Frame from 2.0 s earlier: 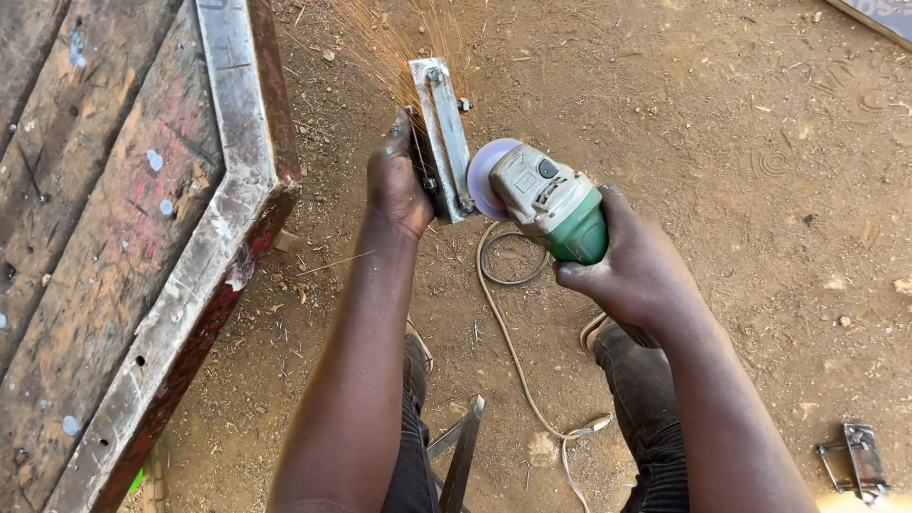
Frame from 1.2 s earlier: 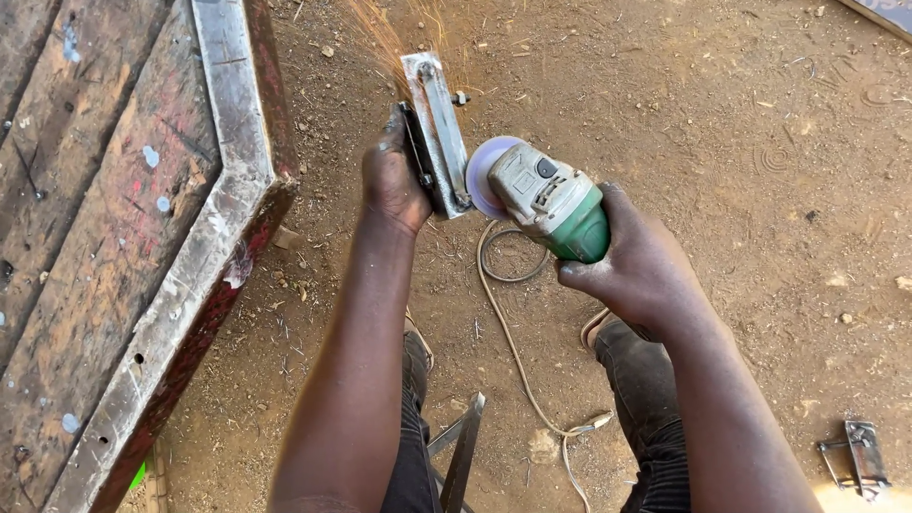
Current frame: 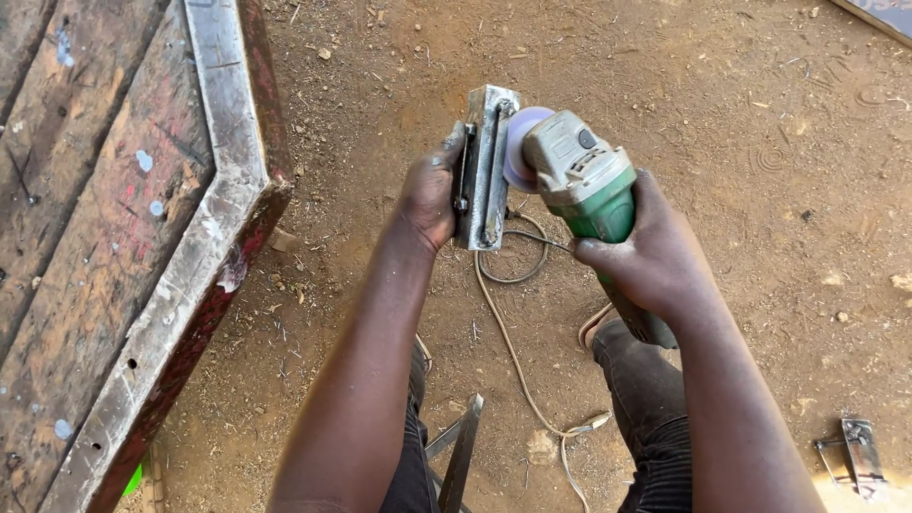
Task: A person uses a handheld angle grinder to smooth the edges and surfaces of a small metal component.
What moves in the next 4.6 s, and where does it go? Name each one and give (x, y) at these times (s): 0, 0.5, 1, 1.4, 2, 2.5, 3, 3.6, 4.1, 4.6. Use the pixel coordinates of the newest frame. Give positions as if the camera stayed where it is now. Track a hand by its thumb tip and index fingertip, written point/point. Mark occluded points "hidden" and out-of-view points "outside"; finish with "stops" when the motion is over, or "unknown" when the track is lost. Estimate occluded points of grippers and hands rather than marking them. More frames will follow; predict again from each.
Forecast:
green angle grinder: (594, 197) (639, 177) (633, 173) (642, 171) (675, 159) (692, 153) (686, 155) (596, 185) (585, 193) (581, 199)
welded metal bracket with bolts: (486, 168) (508, 199) (480, 162) (495, 164) (491, 125) (490, 96) (488, 135) (435, 118) (448, 117) (435, 115)
left hand: (474, 137)/(475, 157) (507, 158)/(504, 184) (440, 110)/(462, 122) (448, 138)/(461, 149) (432, 130)/(443, 128) (447, 109)/(467, 107) (498, 142)/(496, 110) (440, 105)/(438, 115) (453, 114)/(457, 110) (441, 106)/(450, 103)
right hand: (571, 242)/(609, 188) (609, 211)/(657, 170) (602, 206)/(646, 174) (612, 202)/(655, 174) (624, 189)/(677, 167) (639, 179)/(692, 161) (634, 179)/(688, 161) (570, 231)/(618, 181) (563, 238)/(606, 183) (565, 247)/(607, 189)

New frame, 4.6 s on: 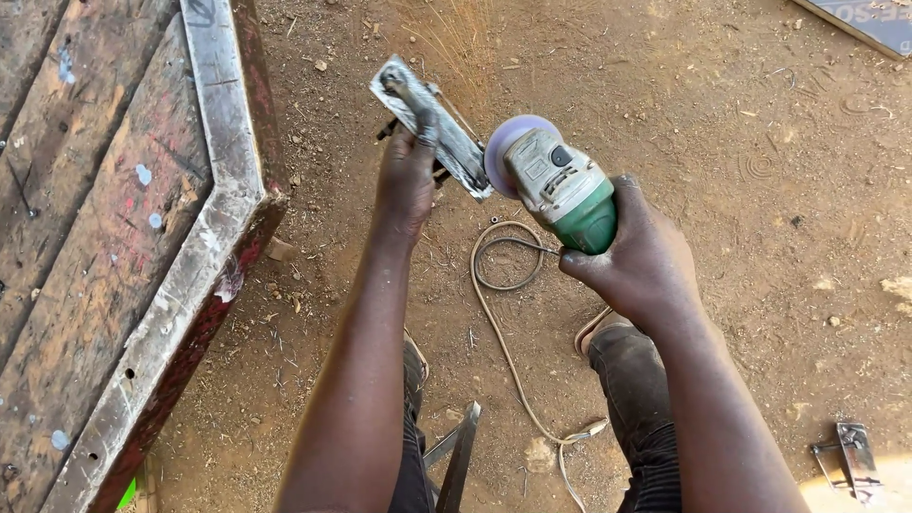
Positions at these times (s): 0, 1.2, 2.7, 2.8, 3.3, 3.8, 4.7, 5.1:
green angle grinder: (574, 208) (615, 184) (605, 187) stops
welded metal bracket with bolts: (432, 127) (509, 197) (509, 197) (510, 198) (508, 198) (508, 199) (518, 208) (517, 206)
left hand: (437, 118)/(446, 115) (510, 160)/(518, 180) (530, 212)/(501, 175) (529, 211)/(502, 175) (528, 212)/(499, 182) (529, 213)/(503, 189) (537, 219)/(510, 200) (534, 220)/(507, 199)
right hand: (559, 255)/(600, 199) (585, 224)/(635, 184) (577, 229)/(630, 189) (577, 229)/(629, 189) stops

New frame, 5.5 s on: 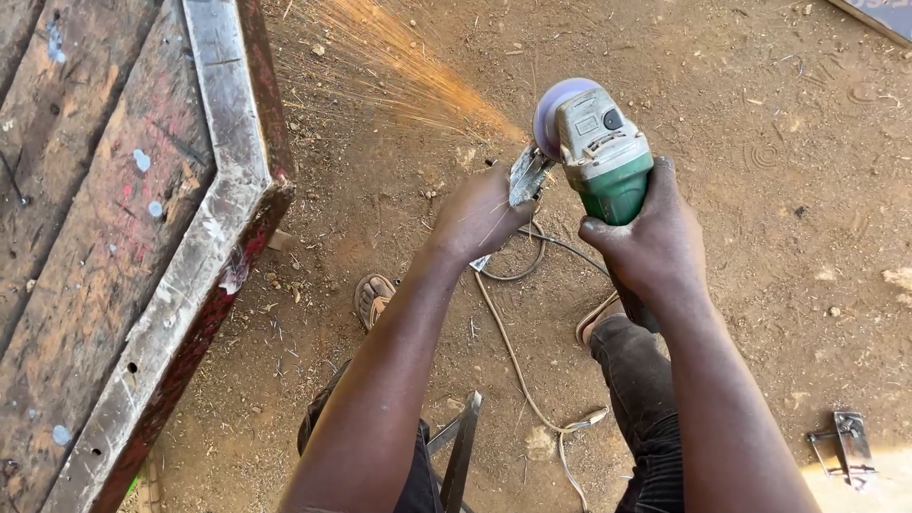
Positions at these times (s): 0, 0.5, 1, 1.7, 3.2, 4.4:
green angle grinder: (610, 178) (609, 182) (601, 186) (611, 178) (564, 201) (576, 193)
welded metal bracket with bolts: (517, 192) (519, 196) (522, 199) (518, 191) (433, 125) (419, 116)
left hand: (539, 207)/(508, 184) (537, 215)/(508, 203) (538, 214)/(512, 191) (535, 207)/(507, 182) (435, 107)/(428, 111) (407, 102)/(405, 97)
right hand: (583, 224)/(631, 179) (583, 227)/(631, 177) (578, 229)/(626, 176) (585, 223)/(633, 179) (543, 250)/(585, 199) (557, 238)/(584, 192)

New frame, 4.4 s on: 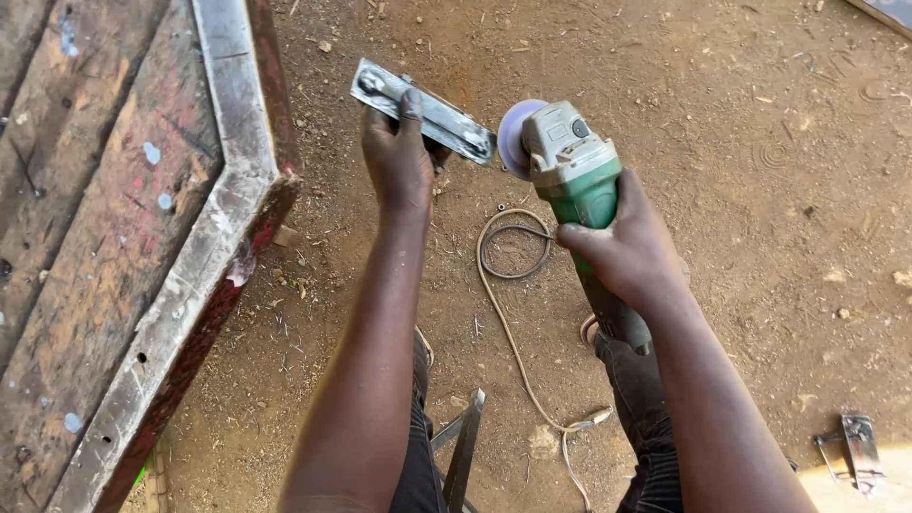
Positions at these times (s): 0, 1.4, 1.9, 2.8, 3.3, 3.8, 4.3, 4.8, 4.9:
green angle grinder: (580, 190) (582, 193) (573, 198) (578, 194) (623, 201) (618, 215) (601, 196) (619, 186) (618, 187)
welded metal bracket with bolts: (423, 113) (421, 116) (435, 116) (419, 107) (496, 270) hidden hidden hidden hidden
left hand: (412, 99)/(410, 94) (409, 94)/(412, 93) (435, 98)/(434, 90) (407, 91)/(402, 82) (520, 269)/(512, 244) outside outside outside outside
right hand: (561, 235)/(589, 188) (563, 235)/(596, 199) (555, 245)/(588, 201) (563, 243)/(604, 197) (587, 226)/(612, 198) (588, 236)/(616, 215) (567, 218)/(603, 190) (584, 205)/(612, 164) (583, 208)/(610, 175)

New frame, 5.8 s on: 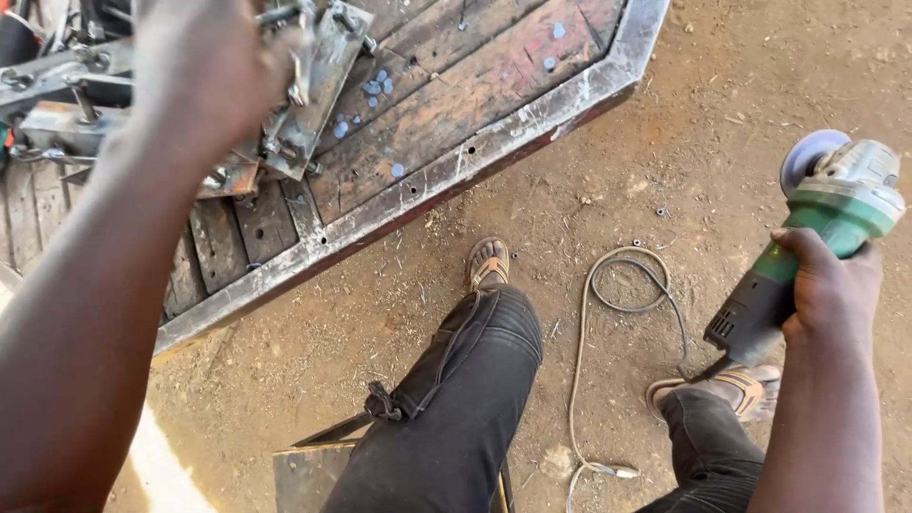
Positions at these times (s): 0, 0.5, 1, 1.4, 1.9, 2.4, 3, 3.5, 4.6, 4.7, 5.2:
green angle grinder: (822, 228) (829, 228) (848, 234) (897, 229) (890, 237) (815, 218) (732, 228) (729, 238) (751, 243) stops
welded metal bracket with bolts: (285, 50) (231, 68) (463, 115) (718, 227) (687, 163) (690, 175) (663, 166) (664, 156) (671, 159) (668, 155) (656, 162)
left hand: (310, 45)/(290, 51) (204, 48)/(202, 53) (426, 42)/(436, 35) (726, 196)/(730, 218) (689, 123)/(707, 143) (691, 145)/(695, 164) (674, 133)/(692, 144) (659, 135)/(678, 144) (674, 131)/(707, 142) (683, 133)/(700, 148) (680, 130)/(693, 149)
right hand: (778, 234)/(829, 225) (775, 234)/(826, 225) (806, 235)/(845, 231) (840, 230)/(883, 234) (830, 237)/(865, 247) (755, 228)/(807, 225) (704, 254)/(734, 226) (703, 264)/(727, 226) (710, 274)/(760, 220) stops

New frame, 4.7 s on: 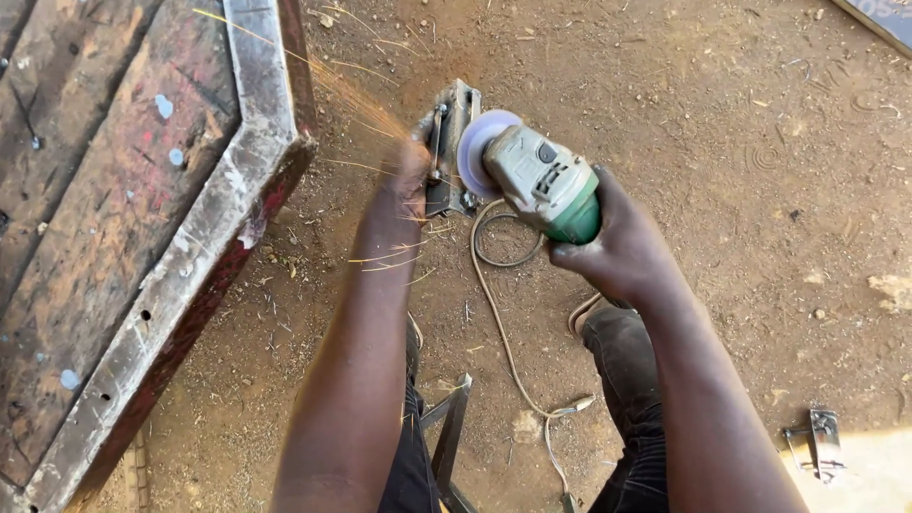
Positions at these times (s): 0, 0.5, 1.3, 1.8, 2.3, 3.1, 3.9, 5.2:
green angle grinder: (561, 204) (562, 206) (565, 204) (564, 207) (577, 197) (641, 160) (627, 169) (640, 162)
welded metal bracket with bolts: (450, 148) (450, 151) (452, 149) (434, 138) (452, 133) (506, 166) (509, 171) (506, 183)
left hand: (451, 121)/(477, 127) (453, 111)/(478, 121) (444, 115)/(470, 124) (422, 111)/(450, 114) (429, 104)/(460, 108) (497, 134)/(505, 154) (506, 137)/(517, 152) (510, 141)/(511, 168)
right hand: (541, 261)/(566, 179) (543, 263)/(569, 182) (543, 262)/(566, 182) (537, 259)/(561, 181) (565, 246)/(577, 161) (600, 191)/(652, 150) (583, 196)/(633, 154) (602, 202)/(650, 155)

